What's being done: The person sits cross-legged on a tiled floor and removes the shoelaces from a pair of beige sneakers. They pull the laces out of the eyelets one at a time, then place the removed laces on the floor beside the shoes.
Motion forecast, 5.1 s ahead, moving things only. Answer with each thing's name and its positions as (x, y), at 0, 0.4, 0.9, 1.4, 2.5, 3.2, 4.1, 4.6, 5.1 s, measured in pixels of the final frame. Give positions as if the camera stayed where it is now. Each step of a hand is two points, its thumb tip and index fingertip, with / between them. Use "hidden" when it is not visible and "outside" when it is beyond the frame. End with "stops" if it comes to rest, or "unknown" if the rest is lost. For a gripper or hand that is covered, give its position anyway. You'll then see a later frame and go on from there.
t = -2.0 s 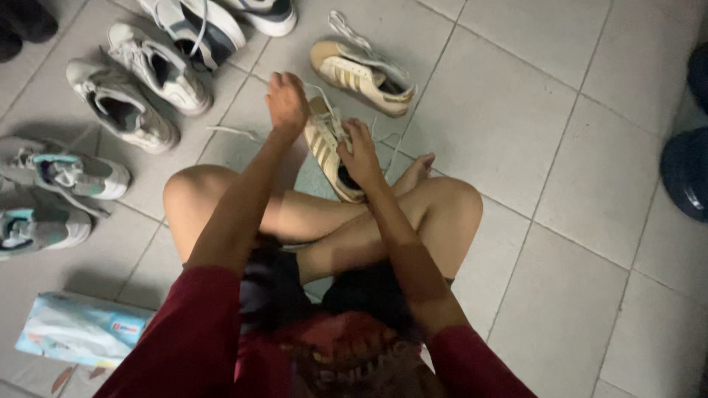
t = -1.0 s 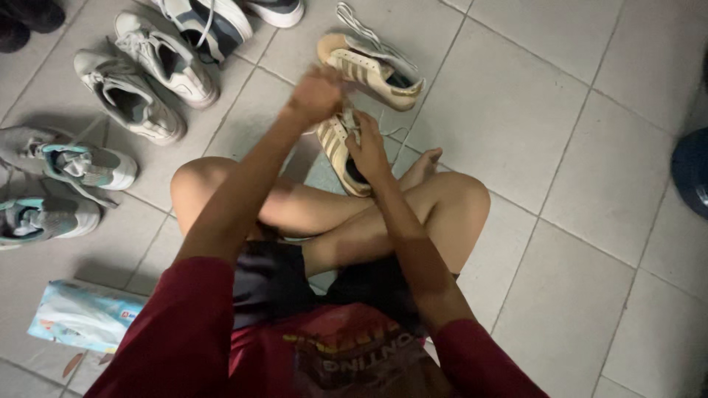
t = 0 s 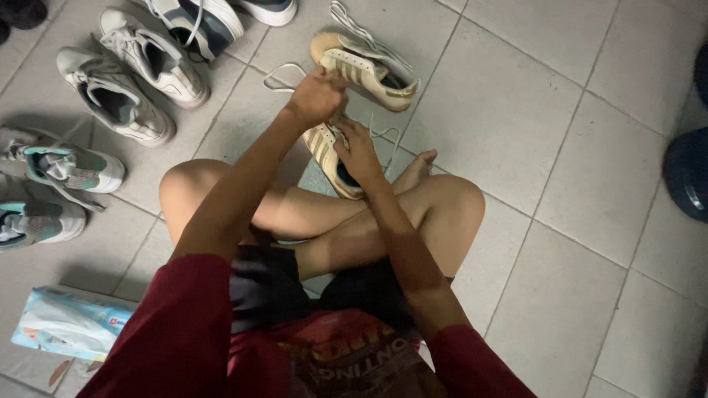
white shoelace: (330, 119) (309, 101) (322, 109) (327, 107) (325, 104) (318, 99) (312, 94) (318, 95) (319, 100)
left hand: (335, 102)/(337, 96) (303, 85)/(297, 73) (323, 121)/(319, 118) (320, 111)/(322, 100) (328, 119)/(321, 115) (320, 105)/(309, 100) (289, 75)/(279, 72) (272, 64)/(267, 60) (327, 120)/(309, 116)
right hand: (339, 140)/(337, 123) (340, 139)/(340, 127) (329, 150)/(343, 114) (333, 149)/(351, 109) (335, 150)/(358, 110) (334, 151)/(358, 108) (332, 151)/(357, 106) (339, 145)/(363, 107) (340, 148)/(363, 110)

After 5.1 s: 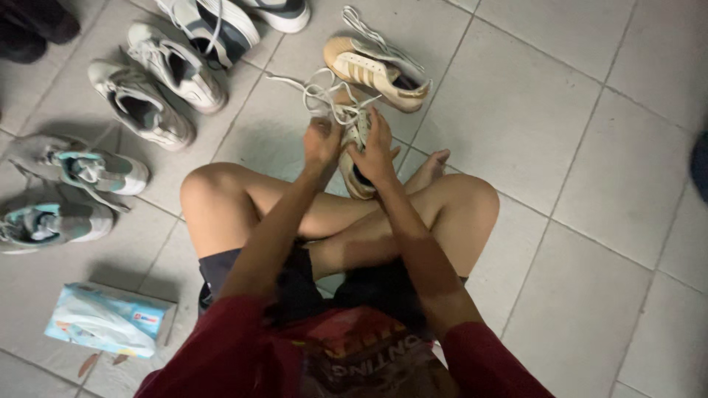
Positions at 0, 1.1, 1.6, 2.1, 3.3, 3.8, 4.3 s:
beige sneaker with tan stripes: (354, 148) (356, 147) (350, 149) (348, 149) (331, 153) (333, 157) (338, 157)
white shoelace: (330, 99) (320, 118) (325, 110) (326, 96) (271, 71) (305, 101) (269, 103)
left hand: (338, 119)/(321, 115) (331, 94)/(327, 88) (346, 101)/(340, 111) (344, 110)/(337, 102) (277, 73)/(273, 81) (300, 102)/(300, 92) (340, 112)/(338, 96)
right hand: (351, 146)/(373, 107) (375, 128)/(377, 116) (356, 134)/(361, 120) (357, 132)/(361, 117) (346, 138)/(345, 124) stops

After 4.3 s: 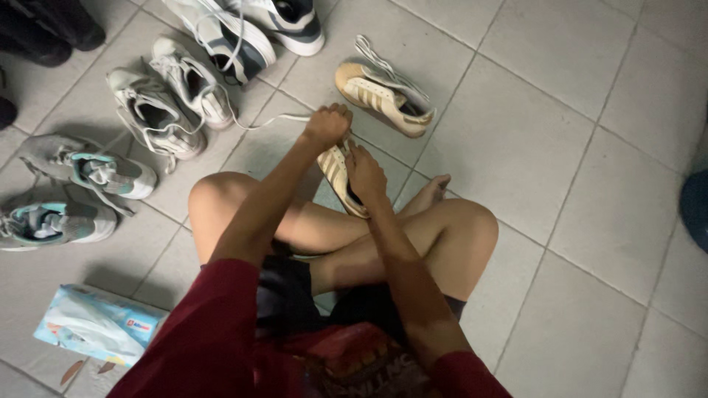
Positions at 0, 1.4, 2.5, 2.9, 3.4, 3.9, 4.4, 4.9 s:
beige sneaker with tan stripes: (342, 172) (322, 170) (322, 170) (322, 170) (322, 170) (322, 170) (340, 154) (353, 168)
white shoelace: (277, 118) (320, 224) (366, 185) (366, 159) (365, 128) (372, 79) (366, 119) (353, 128)
left hand: (344, 131)/(343, 116) (167, 149)/(173, 144) (291, 168)/(299, 184) (415, 206)/(393, 205) (360, 66)/(353, 80) (338, 47)/(323, 48) (344, 194)/(343, 145) (363, 185)/(349, 137)
right hand: (349, 156)/(350, 144) (405, 289)/(410, 281) (438, 217)/(436, 202) (364, 218)/(362, 203) (381, 171)/(376, 165) (397, 116)/(399, 118) (398, 146)/(401, 135) (435, 144)/(439, 135)

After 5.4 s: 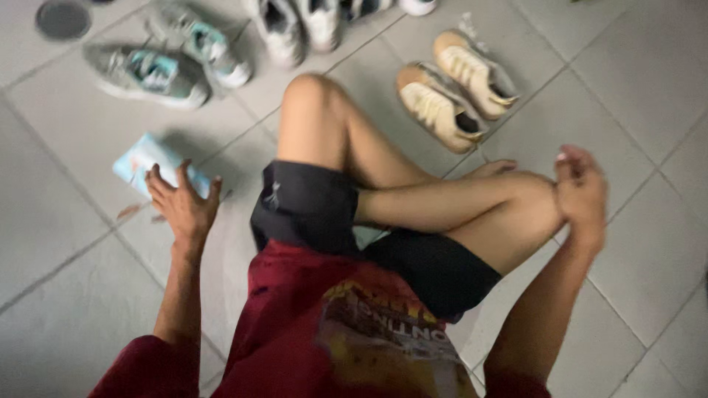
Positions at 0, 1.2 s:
left hand: (224, 181)/(191, 159) (86, 176)/(88, 171)
right hand: (560, 158)/(564, 151) (311, 20)/(308, 17)

